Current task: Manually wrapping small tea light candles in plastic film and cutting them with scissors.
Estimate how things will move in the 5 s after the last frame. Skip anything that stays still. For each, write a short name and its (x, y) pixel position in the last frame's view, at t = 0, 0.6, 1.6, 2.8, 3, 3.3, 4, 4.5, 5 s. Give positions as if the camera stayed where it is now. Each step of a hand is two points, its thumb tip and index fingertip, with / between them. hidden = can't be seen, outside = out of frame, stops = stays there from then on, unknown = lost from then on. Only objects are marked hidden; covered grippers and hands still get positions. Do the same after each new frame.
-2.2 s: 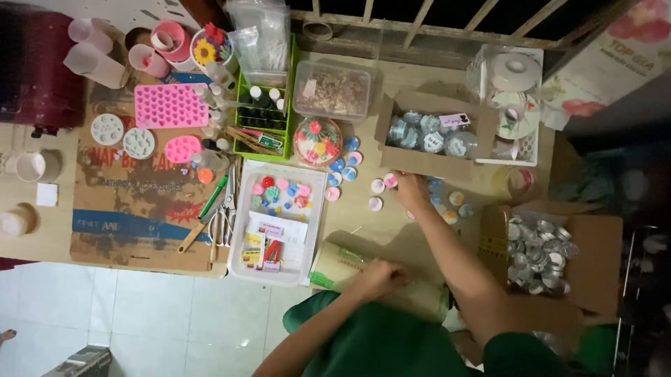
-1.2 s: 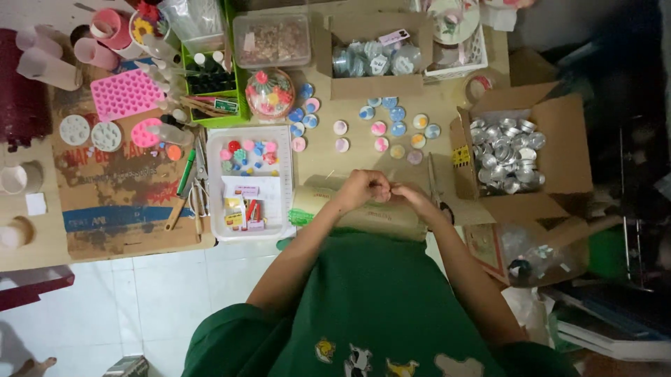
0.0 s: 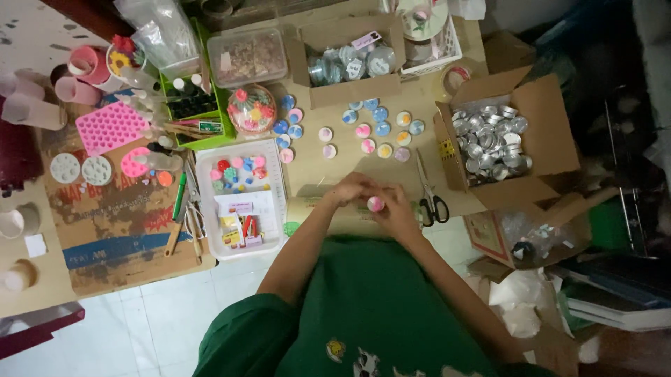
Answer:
pink and white tea light candle: (375, 204) (377, 205) (375, 201) (375, 194) (375, 192) (374, 185) (379, 182) (374, 152) (394, 166)
black-handled scissors: (430, 197) (430, 197) (431, 194) (438, 256) (427, 232) (419, 223) (393, 216) (451, 209) (439, 182)
left hand: (377, 190)/(376, 187) (374, 186)/(372, 186) (373, 190)/(372, 194) (370, 184)/(374, 187) (371, 183)/(372, 184) (371, 177)/(373, 177) (378, 175)/(380, 174) (365, 145)/(370, 148) (378, 162)/(386, 163)
right hand: (370, 212)/(371, 190) (367, 215)/(376, 199) (431, 213)/(439, 201) (433, 256)/(439, 264) (433, 256)/(448, 233) (435, 245)/(441, 228) (403, 238)/(413, 233) (443, 219)/(458, 216) (448, 181)/(453, 178)

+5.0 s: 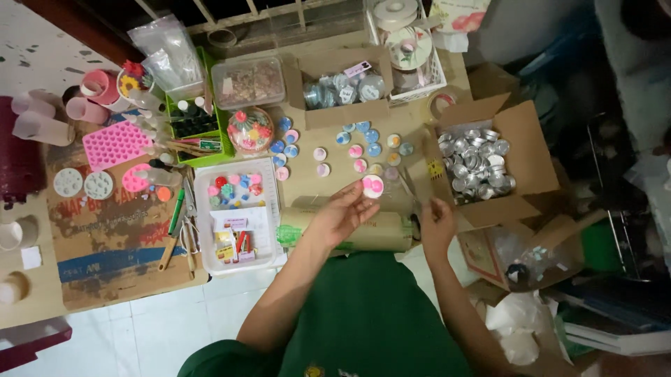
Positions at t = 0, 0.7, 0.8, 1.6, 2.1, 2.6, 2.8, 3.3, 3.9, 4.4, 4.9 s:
pink and white tea light candle: (372, 186) (379, 188) (378, 191) (383, 214) (379, 220) (385, 226) (388, 219) (392, 211) (393, 222) (403, 203) (390, 210)
left hand: (356, 182)/(365, 183) (364, 182)/(375, 182) (364, 183)/(375, 183) (385, 237)/(386, 201) (387, 239)/(386, 202) (391, 244)/(390, 210) (397, 238)/(394, 203) (401, 234)/(401, 197) (386, 245)/(409, 179) (375, 198)/(387, 196) (376, 201)/(384, 200)
right hand: (425, 202)/(431, 200) (394, 186)/(393, 191) (385, 188)/(389, 192) (381, 214)/(405, 201) (397, 212)/(396, 215) (410, 202)/(401, 208) (394, 203)/(391, 220) (378, 228)/(379, 228) (393, 235)/(400, 207) (381, 203)/(422, 200) (395, 210)/(410, 180)

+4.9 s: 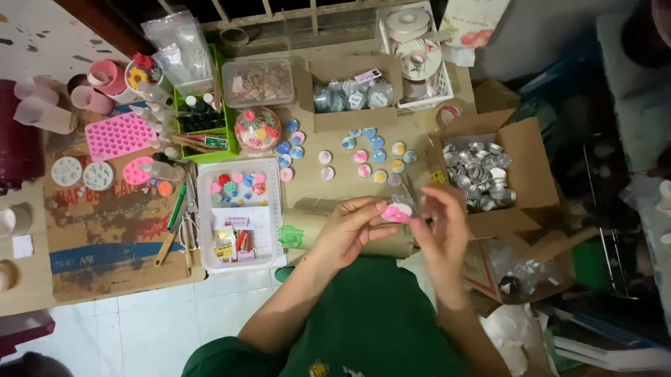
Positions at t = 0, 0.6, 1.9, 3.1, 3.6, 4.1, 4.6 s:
pink and white tea light candle: (397, 213) (399, 229) (412, 234) (343, 179) (334, 161) stops
roll of plastic film: (346, 232) (346, 232) (346, 232) (358, 248) (338, 233) (340, 234) (347, 236)
left hand: (385, 204)/(392, 203) (389, 226)/(394, 220) (403, 264)/(397, 223) (303, 208)/(306, 212) (271, 220)/(273, 219) (280, 226)/(268, 221) (291, 239)/(290, 232)
right hand: (406, 213)/(420, 184) (410, 200)/(409, 205) (438, 265)/(432, 241) (343, 180)/(348, 175) (337, 179)/(339, 162) (349, 191)/(352, 186) (317, 228)/(323, 219)

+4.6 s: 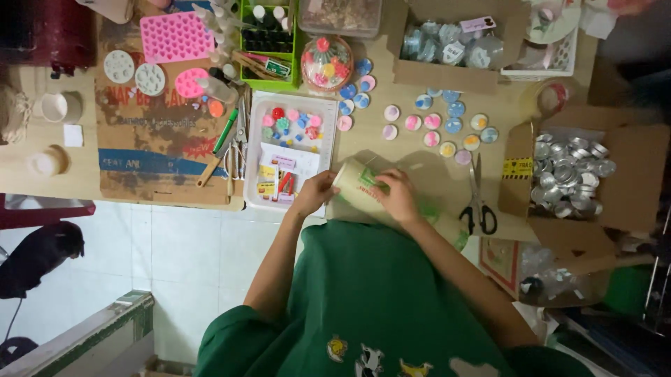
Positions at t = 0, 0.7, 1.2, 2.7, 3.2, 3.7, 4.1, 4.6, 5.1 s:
roll of plastic film: (396, 204) (397, 205) (403, 209) (408, 205) (409, 205) (406, 207) (409, 205) (411, 208) (415, 211)
left hand: (338, 191)/(338, 183) (363, 174)/(363, 172) (361, 181)/(360, 175) (363, 191)/(362, 161) (364, 193)/(362, 162) (369, 188)/(369, 165) (368, 190)/(369, 160) (370, 175)/(372, 172) (364, 181)/(365, 179)
right hand: (368, 188)/(376, 179) (379, 180)/(382, 177) (373, 189)/(375, 182) (374, 177)/(380, 174) (376, 178)/(378, 175) (382, 176)/(382, 176) (376, 175)/(380, 176) (380, 177)/(385, 176) (386, 145)/(402, 126)

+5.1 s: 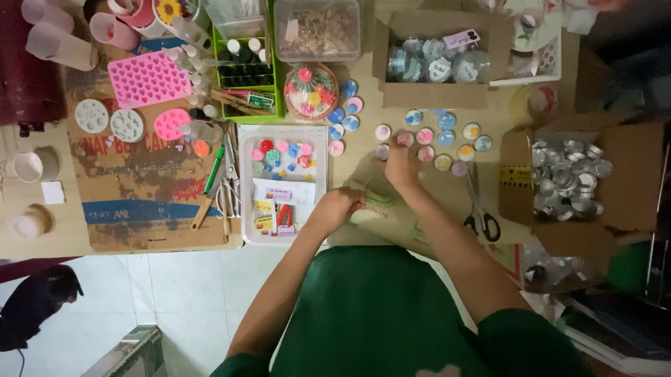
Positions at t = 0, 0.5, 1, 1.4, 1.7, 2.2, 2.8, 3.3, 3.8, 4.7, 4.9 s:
lilac and white tea light candle: (383, 152) (376, 166) (370, 174) (370, 183) (374, 188) (375, 191) (375, 184) (369, 185) (373, 179) (379, 174) (380, 173)
black-handled scissors: (477, 212) (477, 212) (477, 212) (477, 212) (477, 212) (477, 212) (477, 212) (486, 219) (477, 261) (406, 231) (425, 236)
left hand: (361, 207)/(361, 205) (370, 198)/(370, 198) (371, 177)/(373, 178) (369, 166)/(379, 163) (380, 177)/(382, 165) (384, 175)/(390, 163) (370, 176)/(370, 172) (369, 175)/(365, 172) (371, 170)/(371, 164) (379, 163)/(380, 162) (378, 162)/(380, 160)
right hand: (378, 162)/(393, 141) (372, 180)/(372, 153) (378, 162)/(374, 162) (368, 198)/(366, 170) (369, 201)/(383, 168) (368, 198)/(371, 181) (373, 192)/(381, 175) (491, 252)/(495, 244) (475, 278)/(485, 282) (418, 233)/(404, 253) (429, 265)/(442, 256)

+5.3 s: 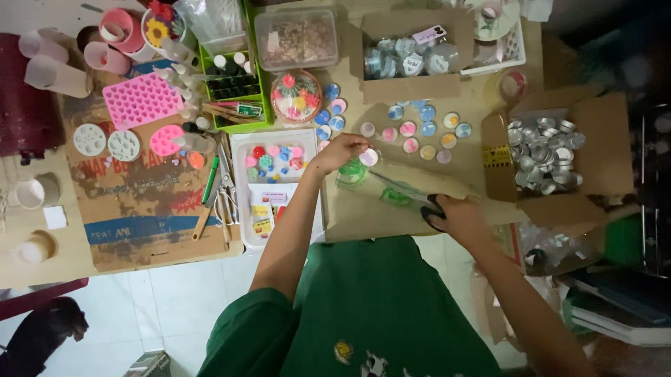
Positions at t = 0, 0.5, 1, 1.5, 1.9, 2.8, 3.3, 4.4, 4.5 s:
lilac and white tea light candle: (368, 157) (367, 153) (368, 140) (407, 167) (436, 181) (463, 195) (462, 201) (452, 204) (451, 204)
black-handled scissors: (418, 199) (394, 185) (384, 187) (472, 224) (467, 204) (507, 224) (507, 224) hidden hidden
left hand: (366, 148)/(370, 148) (365, 144)/(368, 145) (364, 132)/(368, 130) (393, 162)/(399, 162) (422, 174)/(429, 172) (452, 188)/(455, 177) (483, 223)/(470, 184) (470, 222)/(465, 189) (472, 226)/(465, 188)
right hand: (431, 218)/(441, 209) (407, 203)/(417, 190) (392, 208)/(406, 196) (466, 235)/(478, 236) (469, 219)/(476, 212) (467, 194)/(475, 201) (466, 211)/(477, 195) (491, 198)/(475, 197) (490, 195)/(476, 198)

